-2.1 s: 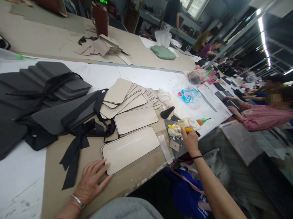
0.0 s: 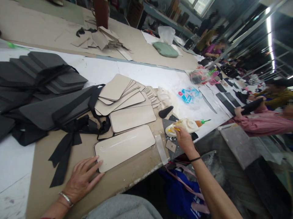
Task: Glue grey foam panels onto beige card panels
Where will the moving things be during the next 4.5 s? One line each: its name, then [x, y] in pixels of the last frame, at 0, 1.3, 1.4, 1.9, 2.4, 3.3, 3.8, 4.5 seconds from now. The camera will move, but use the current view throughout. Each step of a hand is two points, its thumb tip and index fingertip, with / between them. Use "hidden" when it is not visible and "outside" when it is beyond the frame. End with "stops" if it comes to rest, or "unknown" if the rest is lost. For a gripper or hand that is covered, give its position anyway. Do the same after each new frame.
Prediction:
yellow-handled glue brush: [175, 130] [183, 123] [184, 124] [183, 125] [193, 135] [117, 145] [157, 132] [162, 142]
right hand: [176, 130]/[174, 128] [182, 121]/[181, 122] [183, 122]/[183, 122] [181, 126]/[181, 124] [199, 132]/[189, 129] [121, 140]/[121, 140] [158, 129]/[158, 130] [163, 140]/[162, 140]

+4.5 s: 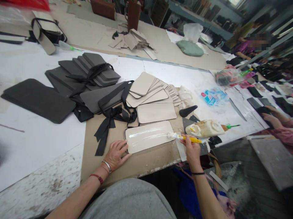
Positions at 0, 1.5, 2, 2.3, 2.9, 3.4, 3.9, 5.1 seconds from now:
yellow-handled glue brush: [185, 138] [148, 146] [141, 142] [145, 136] [181, 135] [156, 151] [171, 145] [161, 96]
right hand: [187, 136]/[185, 136] [148, 148]/[146, 143] [142, 140]/[141, 140] [145, 132]/[144, 133] [179, 134]/[178, 134] [153, 153]/[152, 149] [167, 143]/[166, 142] [160, 96]/[158, 100]

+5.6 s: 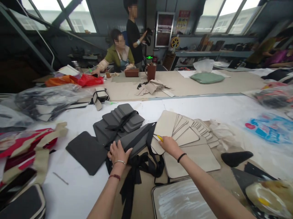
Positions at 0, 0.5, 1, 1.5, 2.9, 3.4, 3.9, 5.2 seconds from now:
yellow-handled glue brush: [161, 139] [158, 146] [165, 146] [154, 184] [148, 169] outside outside [217, 184]
grey foam panel: [133, 141] [132, 143] [131, 132] [135, 160] [149, 176] outside outside [188, 204]
grey foam panel: hidden hidden hidden hidden [135, 164] [129, 152] stops
left hand: [131, 147]/[122, 141] [120, 144]/[119, 144] [97, 148]/[103, 143] [115, 217]/[125, 209] [122, 175]/[125, 166] outside/[127, 168] outside [160, 203]/[157, 212]
right hand: [159, 141]/[162, 142] [157, 148]/[159, 150] [157, 147]/[161, 153] [133, 158]/[142, 167] [143, 175]/[148, 180] outside outside [213, 186]/[216, 186]

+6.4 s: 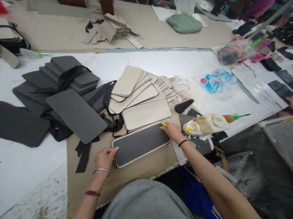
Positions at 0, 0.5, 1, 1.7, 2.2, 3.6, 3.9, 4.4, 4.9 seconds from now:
yellow-handled glue brush: [164, 125] [171, 130] [170, 132] [168, 135] [168, 144] [69, 159] [92, 150] [132, 135] [135, 135]
beige card panel: [141, 144] [142, 143] [139, 147] [139, 147] [134, 153] [31, 195] [39, 192] [32, 195] [32, 195]
grey foam panel: [141, 144] [144, 142] [140, 145] [140, 146] [137, 150] [36, 192] [41, 190] [32, 195] [32, 195]
beige card panel: hidden hidden [143, 126] [143, 126] [143, 126] [143, 126] [138, 134] [127, 143] [114, 150]
left hand: [118, 147]/[115, 154] [113, 152]/[112, 152] [112, 153]/[108, 157] [112, 153]/[107, 158] [98, 162]/[93, 168] outside outside [66, 195]/[66, 192] unknown
right hand: [162, 128]/[165, 127] [168, 132]/[169, 133] unknown

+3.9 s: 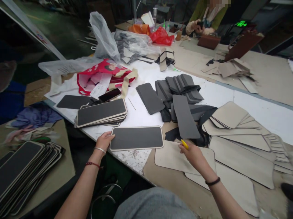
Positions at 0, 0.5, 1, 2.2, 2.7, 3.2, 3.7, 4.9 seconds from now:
yellow-handled glue brush: [185, 145] [215, 163] [221, 167] [268, 182] [241, 208] [284, 211] [252, 188] [231, 210]
beige card panel: [183, 158] [170, 155] [161, 152] [199, 165] [207, 172] [225, 184] stops
left hand: [115, 135]/[112, 133] [155, 158]/[150, 155] unknown
right hand: [181, 145]/[181, 149] [210, 163]/[210, 165] [219, 168]/[219, 166] [269, 185]/[266, 183] [237, 206]/[238, 208] [287, 202]/[267, 201] [249, 184]/[246, 185] [230, 207]/[223, 200]

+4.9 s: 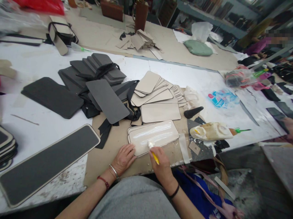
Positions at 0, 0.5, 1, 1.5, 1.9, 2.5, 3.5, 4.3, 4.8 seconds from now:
yellow-handled glue brush: [154, 154] [147, 146] [160, 129] [163, 144] [179, 143] [156, 145] [164, 149] [188, 136] hidden
right hand: [153, 152]/[149, 151] [148, 144]/[148, 144] [158, 126]/[158, 128] [163, 142]/[161, 143] [176, 142]/[175, 141] [152, 144]/[151, 144] [167, 146]/[166, 147] [186, 132]/[184, 133] unknown

